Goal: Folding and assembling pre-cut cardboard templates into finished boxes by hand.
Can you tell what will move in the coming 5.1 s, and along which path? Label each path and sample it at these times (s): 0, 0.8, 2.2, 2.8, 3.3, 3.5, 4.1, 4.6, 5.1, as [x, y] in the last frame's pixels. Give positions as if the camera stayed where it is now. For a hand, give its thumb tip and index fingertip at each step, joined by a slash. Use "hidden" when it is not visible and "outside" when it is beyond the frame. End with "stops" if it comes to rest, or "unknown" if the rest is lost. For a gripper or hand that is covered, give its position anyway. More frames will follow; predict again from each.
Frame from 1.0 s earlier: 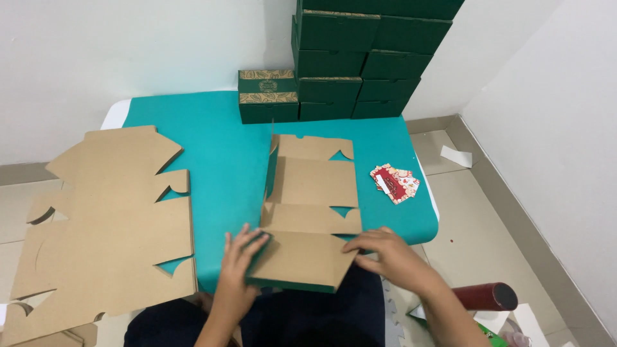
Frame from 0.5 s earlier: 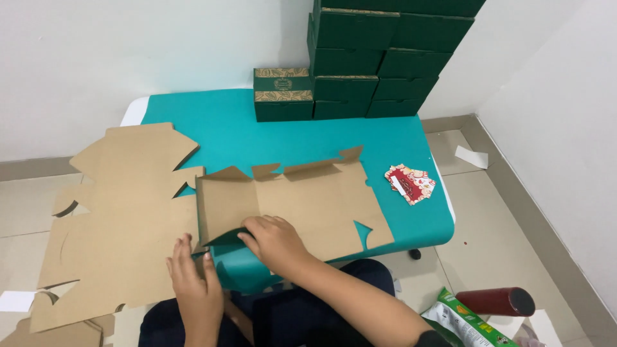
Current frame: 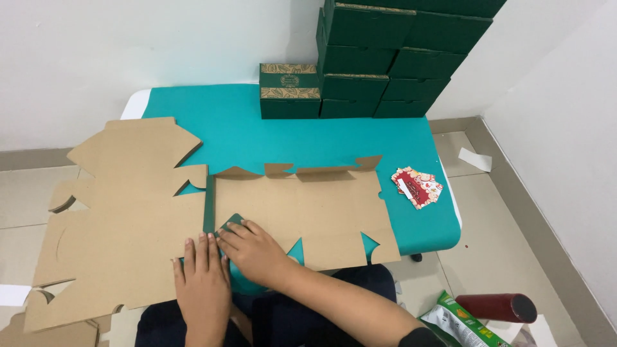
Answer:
left hand: [223, 256]/[211, 236] [227, 258]/[210, 236] [291, 260]/[270, 226] [295, 262]/[281, 226] [303, 278]/[282, 230] [305, 278]/[282, 229] [306, 278]/[282, 229] [304, 270]/[282, 227] [322, 284]/[303, 228]
right hand: [228, 251]/[218, 237] [268, 249]/[261, 238] [278, 235]/[275, 216] [285, 232]/[285, 225] [284, 233]/[284, 222] [285, 233]/[285, 223] [291, 234]/[286, 227] [300, 232]/[287, 224] [307, 243]/[298, 218]

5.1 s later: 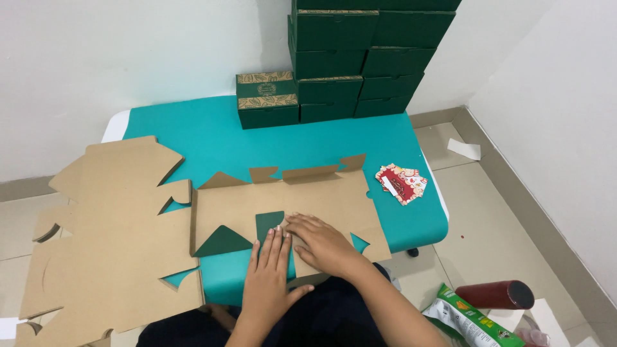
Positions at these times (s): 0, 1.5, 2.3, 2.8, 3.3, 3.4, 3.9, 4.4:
left hand: [314, 287]/[288, 233] [311, 277]/[293, 232] [311, 277]/[292, 233] [311, 277]/[292, 234] [310, 262]/[277, 224] [303, 249]/[268, 216] [307, 235]/[295, 211] [306, 234]/[302, 215]
right hand: [294, 248]/[283, 224] [306, 232]/[312, 210] [345, 272]/[341, 224] [365, 227]/[370, 200] [373, 222]/[368, 204] [377, 221]/[367, 216] [350, 220]/[342, 214] [351, 218]/[343, 211]

